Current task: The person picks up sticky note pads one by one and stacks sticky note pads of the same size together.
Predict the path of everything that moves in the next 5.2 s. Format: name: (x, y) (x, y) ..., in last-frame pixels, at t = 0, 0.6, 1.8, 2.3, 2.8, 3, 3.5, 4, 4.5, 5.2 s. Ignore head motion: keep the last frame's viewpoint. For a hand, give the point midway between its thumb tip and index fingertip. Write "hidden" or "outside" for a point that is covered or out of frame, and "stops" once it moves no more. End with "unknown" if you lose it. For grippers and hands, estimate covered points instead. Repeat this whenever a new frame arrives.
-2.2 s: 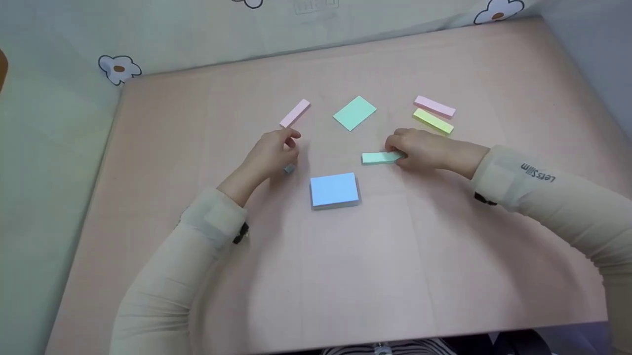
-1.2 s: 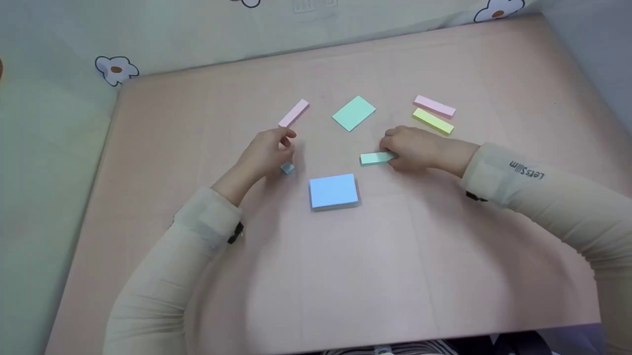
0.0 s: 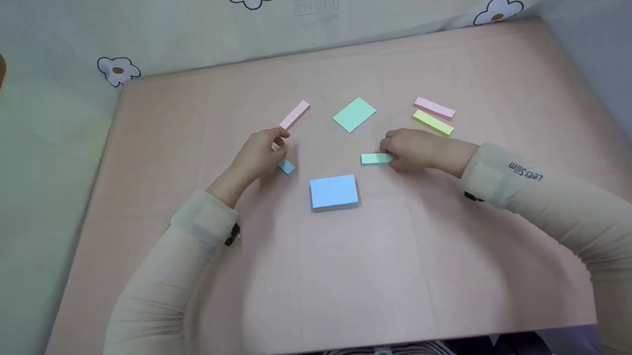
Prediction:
left hand: (284, 146) (262, 154) (275, 162) (279, 160) (279, 161) (279, 160) (279, 151) (280, 154) (279, 149) (285, 168)
right hand: (385, 162) (407, 137) (416, 138) stops

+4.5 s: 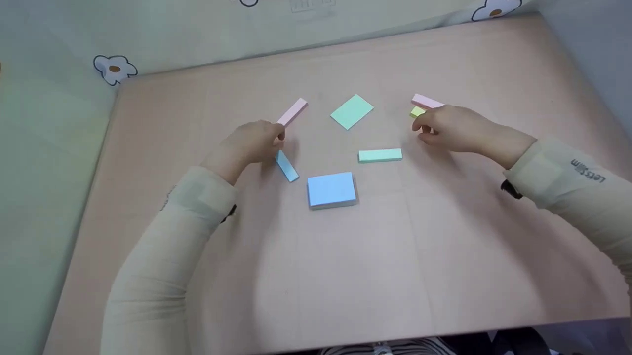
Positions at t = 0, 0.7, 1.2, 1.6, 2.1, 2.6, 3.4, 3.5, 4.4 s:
narrow blue sticky note pad: (286, 166) (286, 166) (289, 163) (289, 163) (289, 162) (296, 155) (294, 160) (294, 160) (295, 166)
left hand: (277, 148) (282, 167) (282, 167) (271, 169) (269, 170) (276, 162) (275, 168) (276, 167) (286, 166)

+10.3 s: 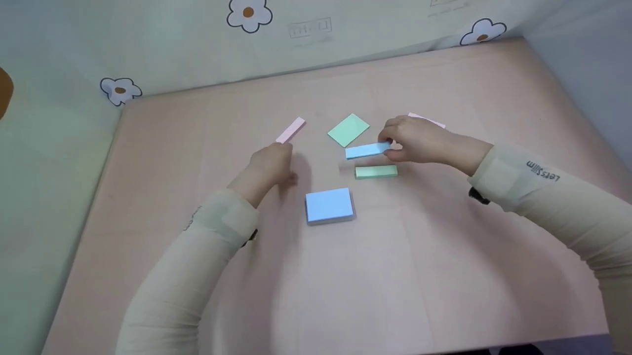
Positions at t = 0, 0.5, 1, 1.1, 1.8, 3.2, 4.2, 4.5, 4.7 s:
narrow blue sticky note pad: (368, 150) (379, 152) (381, 160) (381, 161) (379, 169) stops
left hand: (291, 169) (355, 158) (363, 167) (361, 168) (357, 175) stops
right hand: (381, 152) (392, 154) (395, 163) (395, 164) (393, 172) stops

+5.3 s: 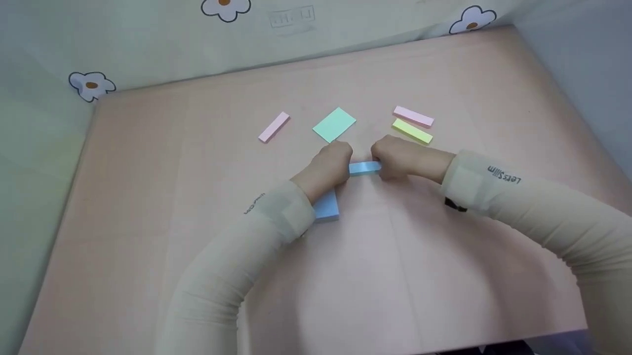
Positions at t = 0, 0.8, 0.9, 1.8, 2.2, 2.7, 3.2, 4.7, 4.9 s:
narrow pink sticky note pad: (413, 116) (413, 116) (413, 116) (413, 116) (413, 116) (413, 116) (413, 117) (445, 127) (445, 127)
left hand: (340, 171) (339, 170) (340, 170) (334, 167) (284, 157) (267, 166) (266, 163) (262, 171) (263, 171)
right hand: (378, 173) (378, 172) (378, 173) (385, 162) (430, 123) (423, 121) (418, 126) (443, 116) (439, 121)

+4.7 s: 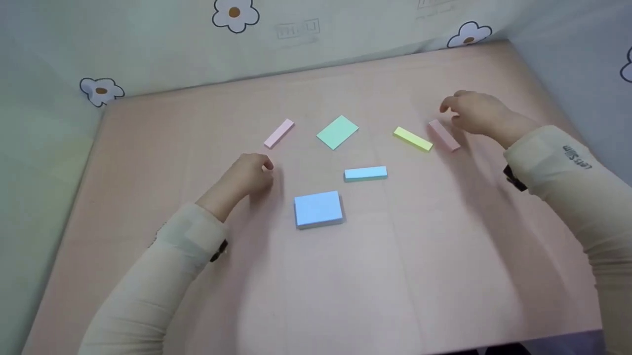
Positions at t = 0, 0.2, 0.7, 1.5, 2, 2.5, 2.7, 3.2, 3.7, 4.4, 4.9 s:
narrow pink sticky note pad: (444, 135) (444, 136) (444, 136) (444, 133) (452, 143) (453, 147) (453, 147) (450, 138) (445, 121) (388, 147) (370, 163)
left hand: (267, 176) (268, 175) (265, 176) (267, 176) (264, 177) (262, 177) (262, 177) (264, 170) (272, 170) (315, 162) (346, 164)
right hand: (442, 124) (438, 129) (438, 130) (445, 133) (457, 145) (458, 153) (460, 153) (459, 147) (460, 127) (397, 154) (379, 168)

